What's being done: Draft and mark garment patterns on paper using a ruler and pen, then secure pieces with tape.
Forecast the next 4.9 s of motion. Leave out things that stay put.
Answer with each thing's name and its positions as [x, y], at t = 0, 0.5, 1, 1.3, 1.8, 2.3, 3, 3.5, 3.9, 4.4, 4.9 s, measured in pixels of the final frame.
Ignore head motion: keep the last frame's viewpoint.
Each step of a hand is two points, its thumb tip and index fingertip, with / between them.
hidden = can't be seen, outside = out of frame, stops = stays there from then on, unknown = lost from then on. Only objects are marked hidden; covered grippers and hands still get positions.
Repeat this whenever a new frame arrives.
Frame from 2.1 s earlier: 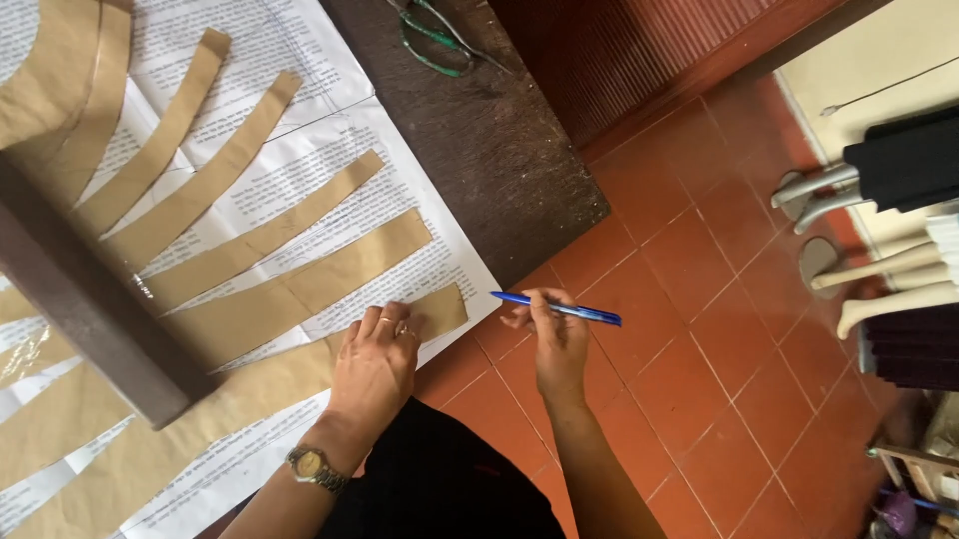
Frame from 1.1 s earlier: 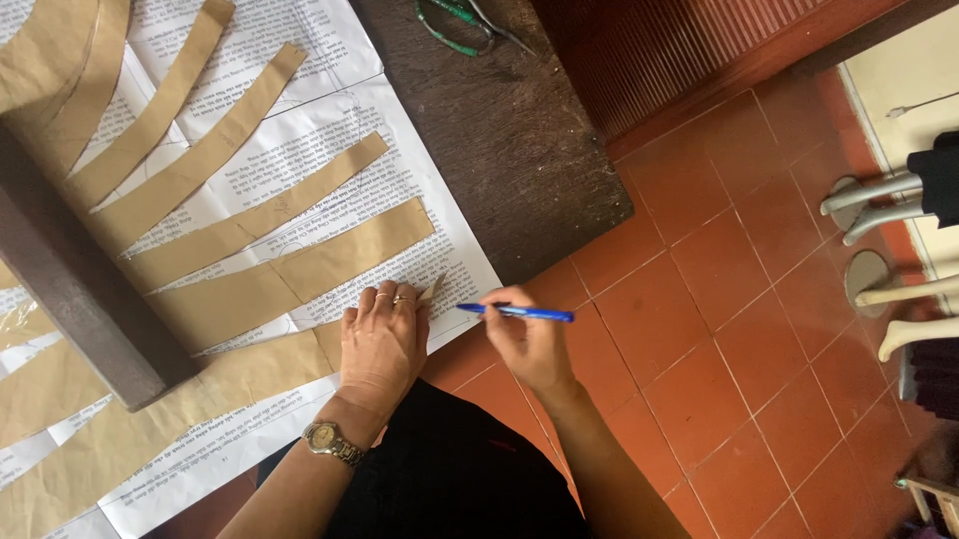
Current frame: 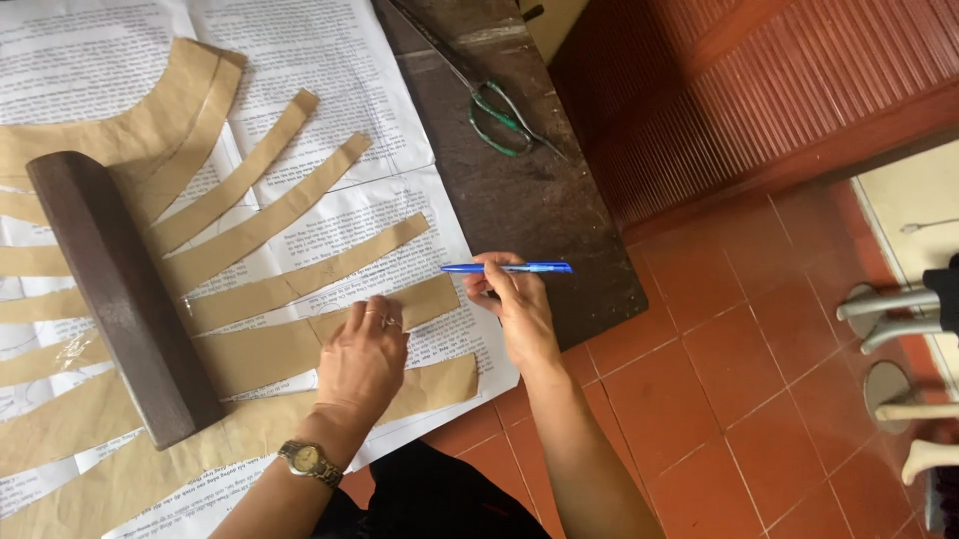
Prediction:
blue ballpoint pen: [508, 268] [487, 256] [490, 286] [521, 236] [454, 183] [462, 210] [468, 150] [385, 91] [392, 83] [392, 119] [338, 36]
left hand: [403, 338]/[392, 317] [408, 315]/[394, 307] [401, 310]/[393, 307] [427, 340]/[400, 317] [397, 268]/[383, 244] [370, 250]/[374, 249] [389, 267]/[389, 269] [349, 205]/[344, 190] [353, 196]/[338, 168] [356, 200]/[342, 171] [322, 174]/[285, 137]
right hand: [488, 262]/[478, 261] [463, 253]/[452, 253] [466, 292]/[460, 286] [499, 228]/[486, 223] [435, 175]/[424, 169] [436, 213]/[430, 212] [443, 149]/[432, 145] [358, 94]/[351, 94] [364, 85]/[360, 91] [371, 136]/[365, 136] [310, 34]/[307, 41]

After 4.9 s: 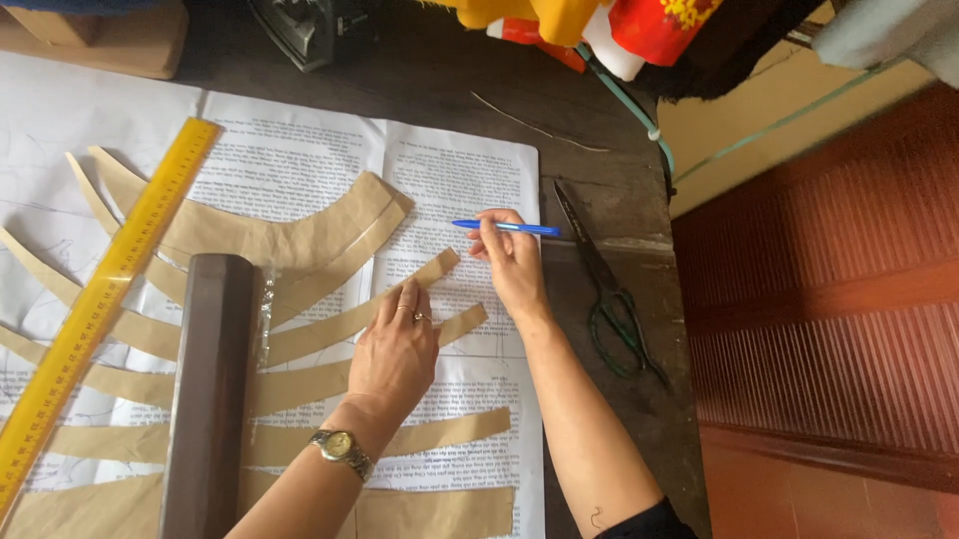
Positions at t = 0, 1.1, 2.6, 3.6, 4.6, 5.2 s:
blue ballpoint pen: [506, 226] [498, 242] [424, 162] [468, 166] [408, 179] [382, 191]
left hand: [435, 335]/[418, 291] [433, 329]/[418, 282] [404, 280]/[384, 232] [404, 276]/[399, 226] [429, 281]/[401, 240] [440, 282]/[406, 271]
right hand: [484, 220]/[476, 218] [470, 250]/[466, 248] [396, 163]/[390, 166] [440, 171]/[436, 171] [386, 192]/[385, 193] [365, 214]/[360, 211]

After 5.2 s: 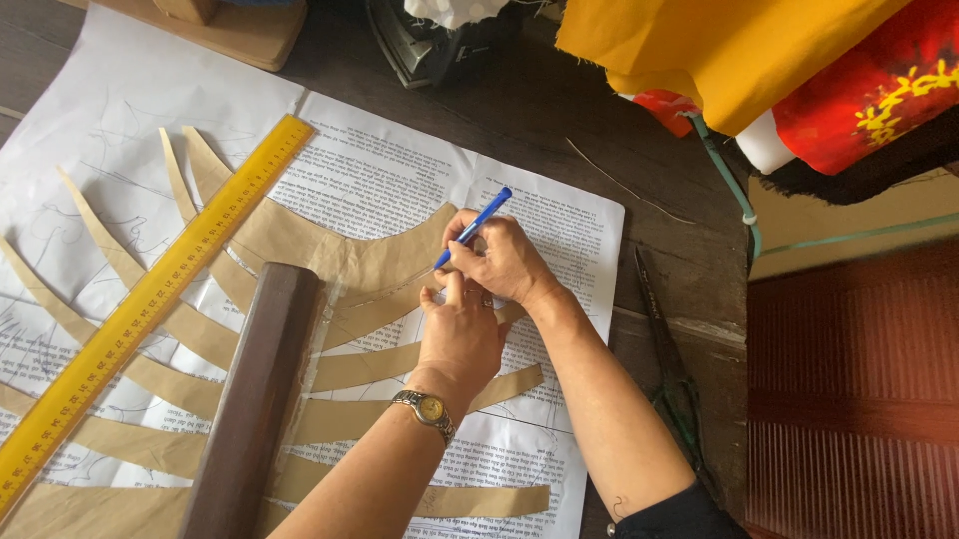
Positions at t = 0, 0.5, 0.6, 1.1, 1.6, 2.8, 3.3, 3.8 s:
blue ballpoint pen: [472, 229] [507, 208] [497, 216] [484, 224] [516, 206] [728, 538] outside outside
left hand: [504, 330]/[469, 309] [506, 331]/[477, 275] [507, 332]/[477, 281] [506, 337]/[474, 299] [506, 337]/[480, 278] [499, 335]/[478, 273] [4, 514]/outside outside
right hand: [450, 249]/[445, 245] [484, 223]/[486, 226] [475, 228]/[472, 233] [463, 238]/[457, 238] [495, 219]/[491, 218] [708, 505]/[695, 476] outside outside

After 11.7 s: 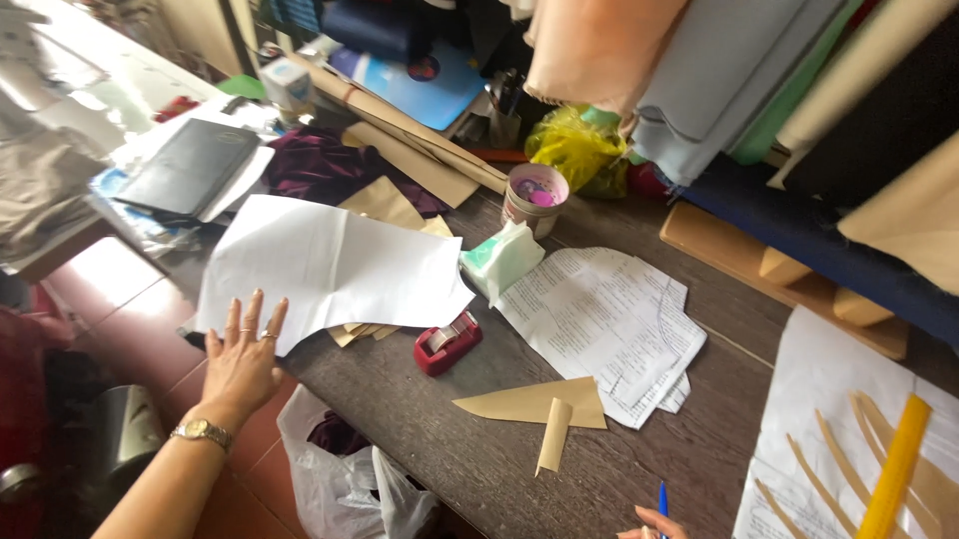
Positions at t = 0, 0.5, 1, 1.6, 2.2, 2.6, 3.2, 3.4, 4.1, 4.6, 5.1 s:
plain white paper bodice pattern: [333, 269] [309, 229] [443, 330] [625, 467] [631, 485] [640, 491] [636, 490] [636, 489] [636, 491] [644, 478] [653, 456]
left hand: [270, 369]/[285, 301] [189, 269]/[214, 277] unknown

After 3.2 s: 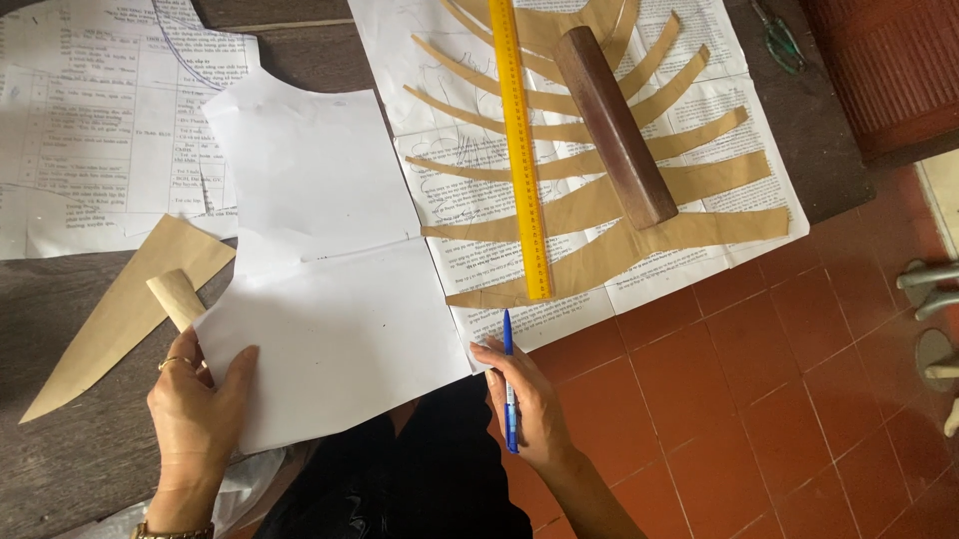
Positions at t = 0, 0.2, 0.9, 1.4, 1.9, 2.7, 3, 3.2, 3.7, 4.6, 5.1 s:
blue ballpoint pen: [509, 382] [511, 381] [498, 380] [502, 369] [501, 358] [493, 360] [499, 353] [489, 344] [476, 349] [476, 344] [484, 349]
plain white paper bodice pattern: [327, 269] [328, 269] [327, 271] [321, 254] [314, 224] [312, 217] [312, 219] [313, 218] [314, 222] [314, 212] [318, 219]
left hand: [248, 353]/[218, 335] [249, 354]/[217, 334] [249, 356]/[221, 332] [236, 332]/[199, 311] [232, 305]/[188, 281] [230, 298]/[193, 272] [231, 299]/[196, 275] [232, 299]/[196, 275] [231, 299]/[188, 271] [407, 250]/[397, 199] [409, 259]/[399, 203]
right hand: [488, 373]/[473, 353] [490, 372]/[476, 352] [474, 373]/[461, 354] [478, 362]/[465, 344] [480, 351]/[466, 329] [467, 355]/[458, 335] [476, 345]/[465, 321] [465, 340]/[457, 318] [452, 343]/[445, 326] stops

